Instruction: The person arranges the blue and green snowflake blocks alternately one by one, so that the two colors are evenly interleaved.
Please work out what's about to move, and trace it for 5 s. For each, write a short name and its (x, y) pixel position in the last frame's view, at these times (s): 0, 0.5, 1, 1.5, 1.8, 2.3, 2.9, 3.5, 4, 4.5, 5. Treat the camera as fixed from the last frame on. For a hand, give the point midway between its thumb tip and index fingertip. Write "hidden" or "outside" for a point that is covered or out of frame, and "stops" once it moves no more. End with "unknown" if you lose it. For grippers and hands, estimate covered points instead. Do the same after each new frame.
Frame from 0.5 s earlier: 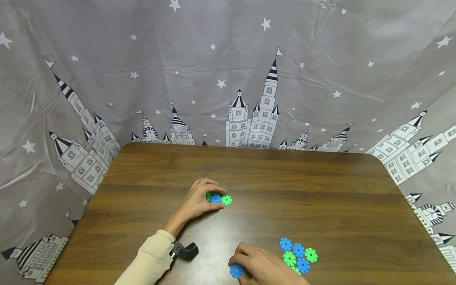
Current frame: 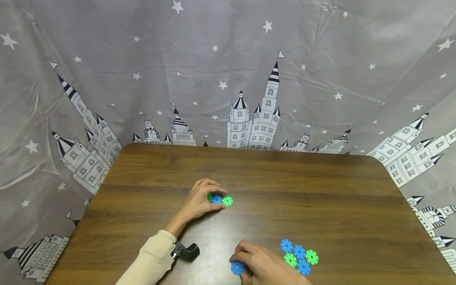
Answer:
blue snowflake block: (237, 268) (239, 249) (240, 235) (240, 223) (240, 216) (240, 209) (239, 204) stops
right hand: (227, 267) (229, 249) (230, 234) (230, 223) (230, 215) (230, 208) (229, 203) stops

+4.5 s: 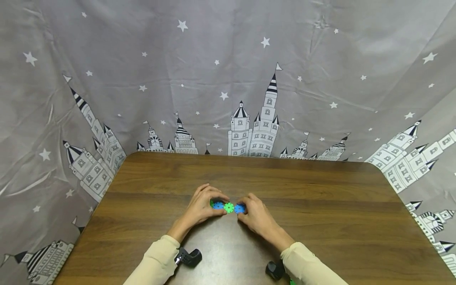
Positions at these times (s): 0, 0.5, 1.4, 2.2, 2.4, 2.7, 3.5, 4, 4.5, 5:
green snowflake block: hidden hidden hidden hidden hidden hidden hidden hidden outside (235, 272)
left hand: (219, 206) (219, 206) (221, 206) (232, 209) stops
right hand: (230, 209) (230, 209) (218, 270) outside outside outside outside outside outside (225, 272)

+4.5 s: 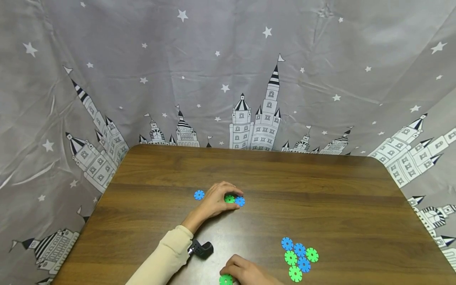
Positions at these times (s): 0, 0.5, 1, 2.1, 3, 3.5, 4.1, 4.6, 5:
green snowflake block: (226, 280) (234, 263) (237, 247) (248, 214) (250, 203) stops
left hand: (233, 200) (233, 200) (233, 200) (233, 200) (233, 201) (233, 200) (233, 200) (235, 200) (243, 201)
right hand: (213, 280) (224, 263) (228, 247) (239, 214) (241, 203) (241, 203) (246, 195) (274, 221) (278, 236)

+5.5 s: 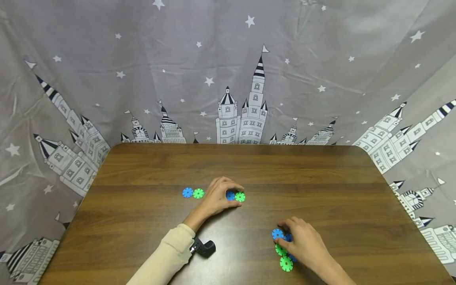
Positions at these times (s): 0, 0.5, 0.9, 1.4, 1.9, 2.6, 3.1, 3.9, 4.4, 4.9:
blue snowflake block: (277, 234) (277, 234) (277, 233) (277, 233) (275, 233) (273, 232) (268, 225) (261, 217) (257, 211) (253, 204)
right hand: (268, 233) (267, 234) (267, 234) (267, 234) (266, 233) (263, 232) (258, 226) (252, 217) (247, 210) (244, 203)

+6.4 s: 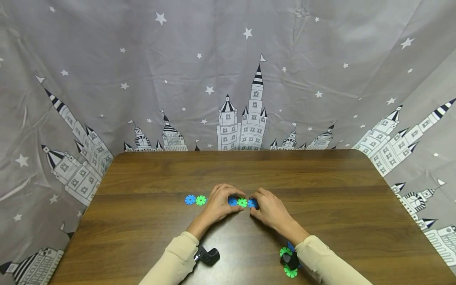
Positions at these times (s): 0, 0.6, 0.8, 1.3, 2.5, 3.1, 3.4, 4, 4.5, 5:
green snowflake block: (285, 253) (285, 253) (285, 253) (285, 253) (286, 254) (282, 254) (282, 254) (280, 254) (277, 252) (272, 249)
left hand: (236, 202) (236, 202) (238, 202) (246, 203) stops
right hand: (243, 203) (258, 210) (271, 227) (280, 250) (272, 254) (267, 252) (268, 253) (270, 255) (266, 254) (264, 251)

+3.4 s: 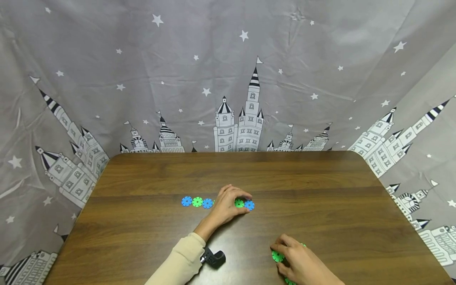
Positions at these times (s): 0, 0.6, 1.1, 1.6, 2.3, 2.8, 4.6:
green snowflake block: (278, 255) (276, 255) (274, 254) (269, 250) (265, 238) (262, 230) (260, 206)
right hand: (264, 255) (266, 256) (262, 256) (261, 252) (255, 239) (252, 230) (250, 206)

